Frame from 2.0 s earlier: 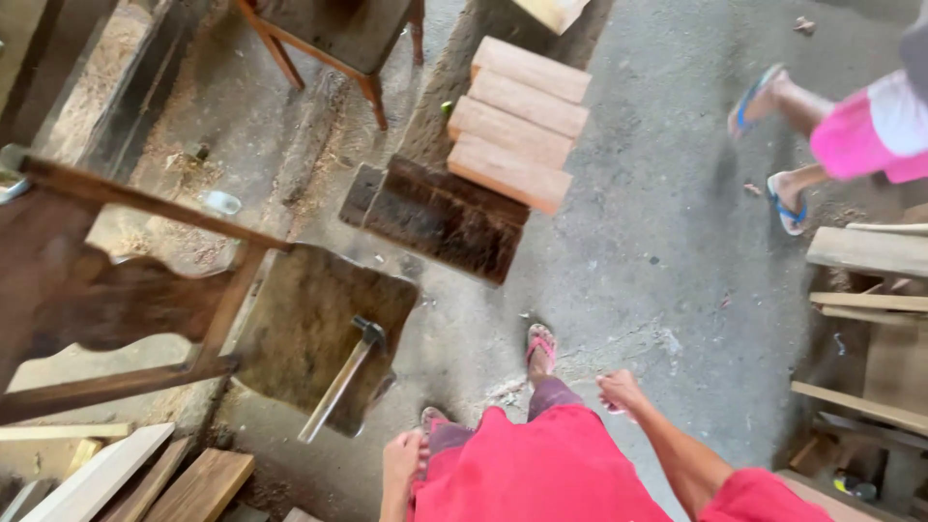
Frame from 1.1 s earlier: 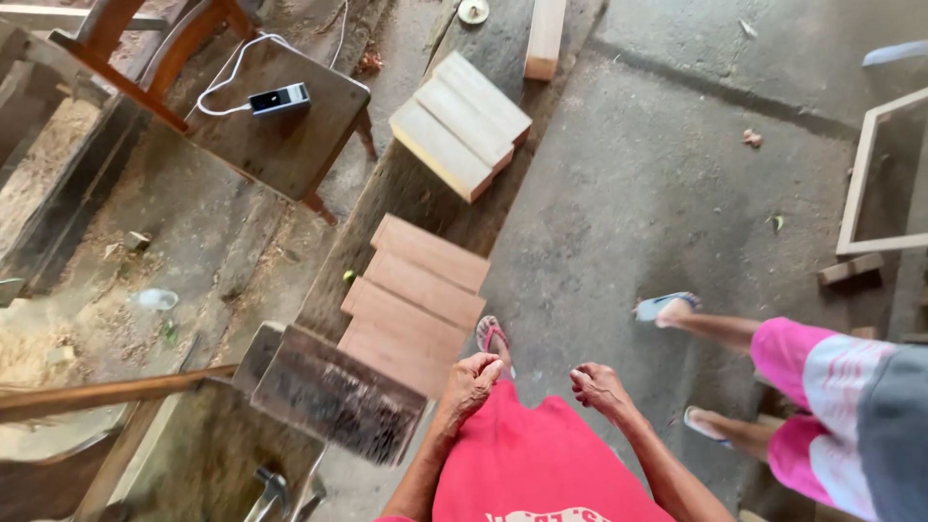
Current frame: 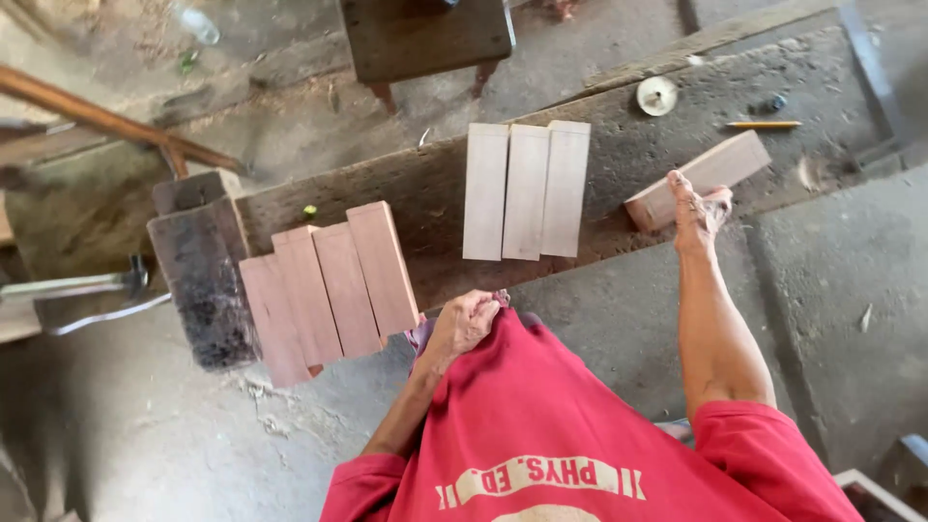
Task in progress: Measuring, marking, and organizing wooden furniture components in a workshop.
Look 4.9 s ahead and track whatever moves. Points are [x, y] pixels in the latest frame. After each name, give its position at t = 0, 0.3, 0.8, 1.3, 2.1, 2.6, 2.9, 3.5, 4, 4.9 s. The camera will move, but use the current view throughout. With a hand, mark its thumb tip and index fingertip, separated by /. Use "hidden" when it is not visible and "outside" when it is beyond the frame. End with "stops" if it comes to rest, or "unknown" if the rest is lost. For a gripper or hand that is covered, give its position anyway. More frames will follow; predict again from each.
reddish-brown wooden block: [699, 180] [740, 196] [605, 202] [248, 314] [224, 311] stops
pale wooden block with pencil lines: [486, 191] [486, 191] [486, 191] [486, 191] [486, 191] [511, 221] [529, 220] [358, 292] [316, 313] [292, 332]
pale wooden block with pencil lines: [526, 193] [526, 193] [526, 193] [526, 193] [526, 193] [553, 217] [570, 220] [392, 280] [350, 307] [333, 317]
pale wooden block with pencil lines: [566, 188] [566, 188] [566, 188] [566, 188] [592, 202] [592, 207] [613, 212] [442, 248] [410, 274] [429, 271]
left hand: [492, 306]/[489, 301] [507, 305]/[503, 300] [400, 353]/[405, 346] [220, 368]/[216, 328] [425, 242]/[410, 228] [538, 247]/[515, 240] [537, 258]/[504, 239] [354, 362]/[321, 313] [294, 360]/[267, 342] [270, 389]/[248, 350]
right hand: [673, 177]/[713, 185] [685, 187]/[723, 174] [579, 272]/[600, 219] [267, 378]/[258, 326] [586, 214]/[604, 202] [601, 224]/[597, 212] [621, 222]/[609, 227] [424, 286]/[434, 272] [360, 332]/[393, 276] [397, 332]/[412, 266]

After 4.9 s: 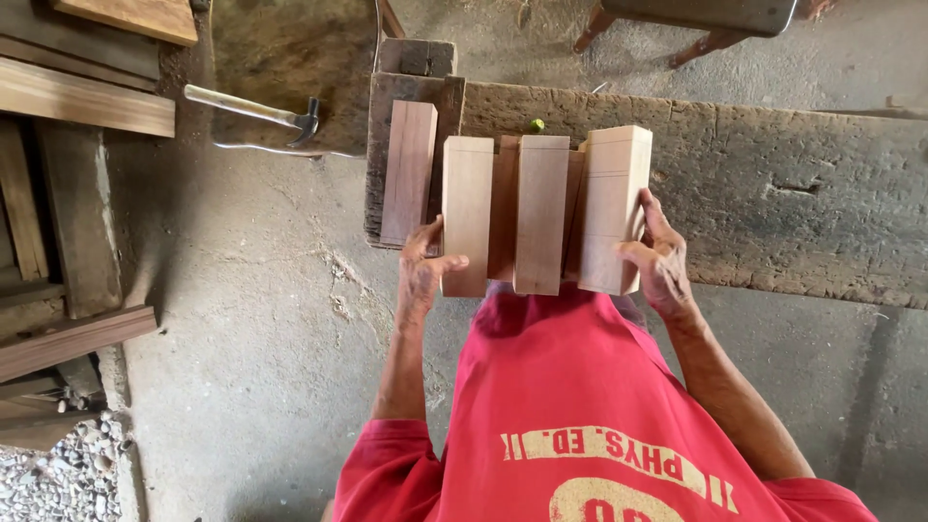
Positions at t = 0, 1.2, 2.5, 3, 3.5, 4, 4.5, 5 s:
pale wooden block with pencil lines: [467, 216] [455, 212] [456, 199] stops
pale wooden block with pencil lines: [541, 215] [541, 215] [551, 197] [582, 194] [576, 187] [617, 193] stops
pale wooden block with pencil lines: [615, 209] [649, 208] [640, 205] [646, 194] [643, 190] [778, 164] outside outside
left hand: [461, 259]/[440, 215] [455, 247]/[445, 212] [596, 268]/[545, 201] [616, 269]/[551, 203] [594, 269]/[548, 196] [682, 277]/[672, 202] outside [858, 316]/[842, 296]
right hand: [627, 248]/[653, 193] [649, 228]/[655, 193] [610, 229]/[669, 193] [621, 214]/[648, 185] [632, 212]/[651, 186] [717, 217]/[725, 188] outside outside

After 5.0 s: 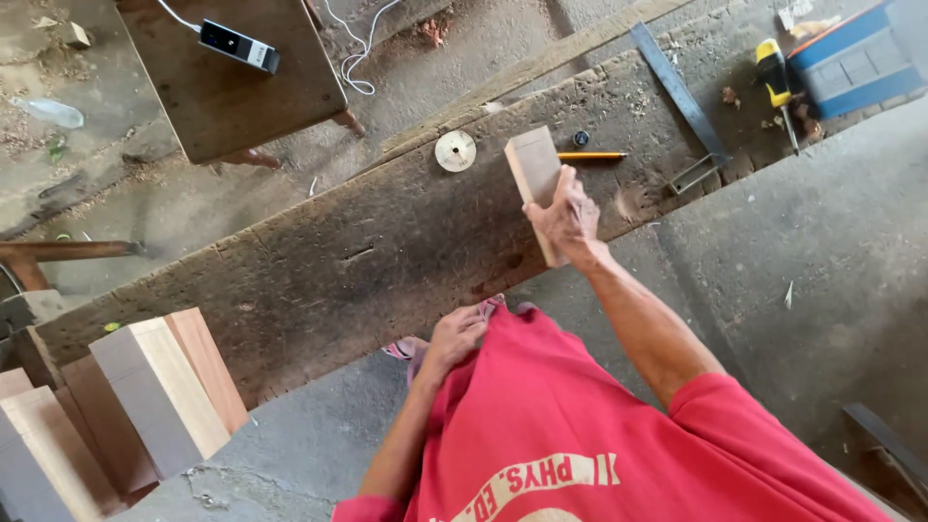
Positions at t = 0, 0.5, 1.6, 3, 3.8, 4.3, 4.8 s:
pale wooden block with pencil lines: [51, 461] [51, 461] [51, 461] [49, 449] [295, 286] [296, 283] [285, 279]
pale wooden block with pencil lines: [539, 193] [607, 135] [614, 132] hidden [612, 144] stops
round whitish disc: [455, 151] [455, 151] [522, 107] hidden [679, 102] stops
left hand: [482, 326]/[477, 308] [413, 399]/[412, 394] [421, 412]/[421, 410] [83, 452]/[27, 473] [328, 291]/[286, 303] [327, 286]/[280, 297] [341, 321]/[264, 317]
right hand: [526, 204]/[565, 165] [596, 147]/[627, 118] [518, 128]/[529, 86] unknown

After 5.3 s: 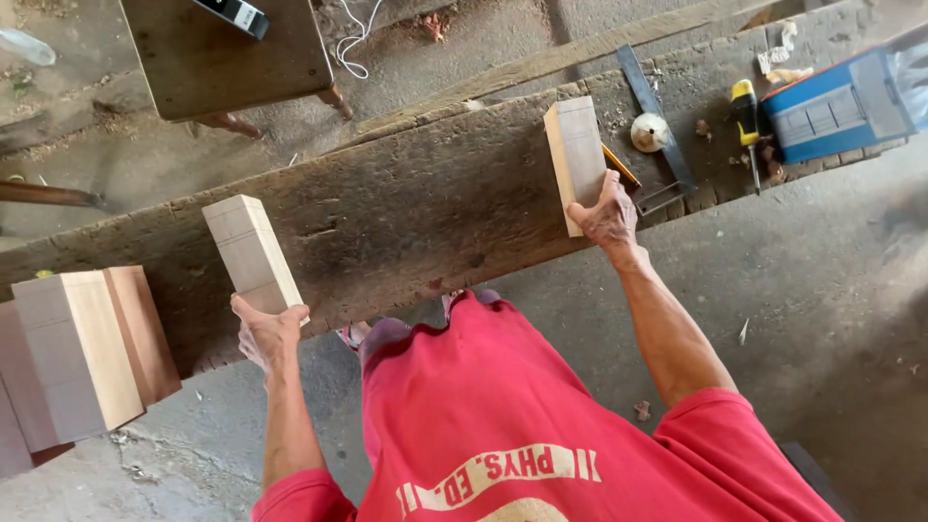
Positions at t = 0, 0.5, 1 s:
left hand: [303, 309]/[230, 297] [301, 312]/[227, 299] [278, 323]/[216, 332]

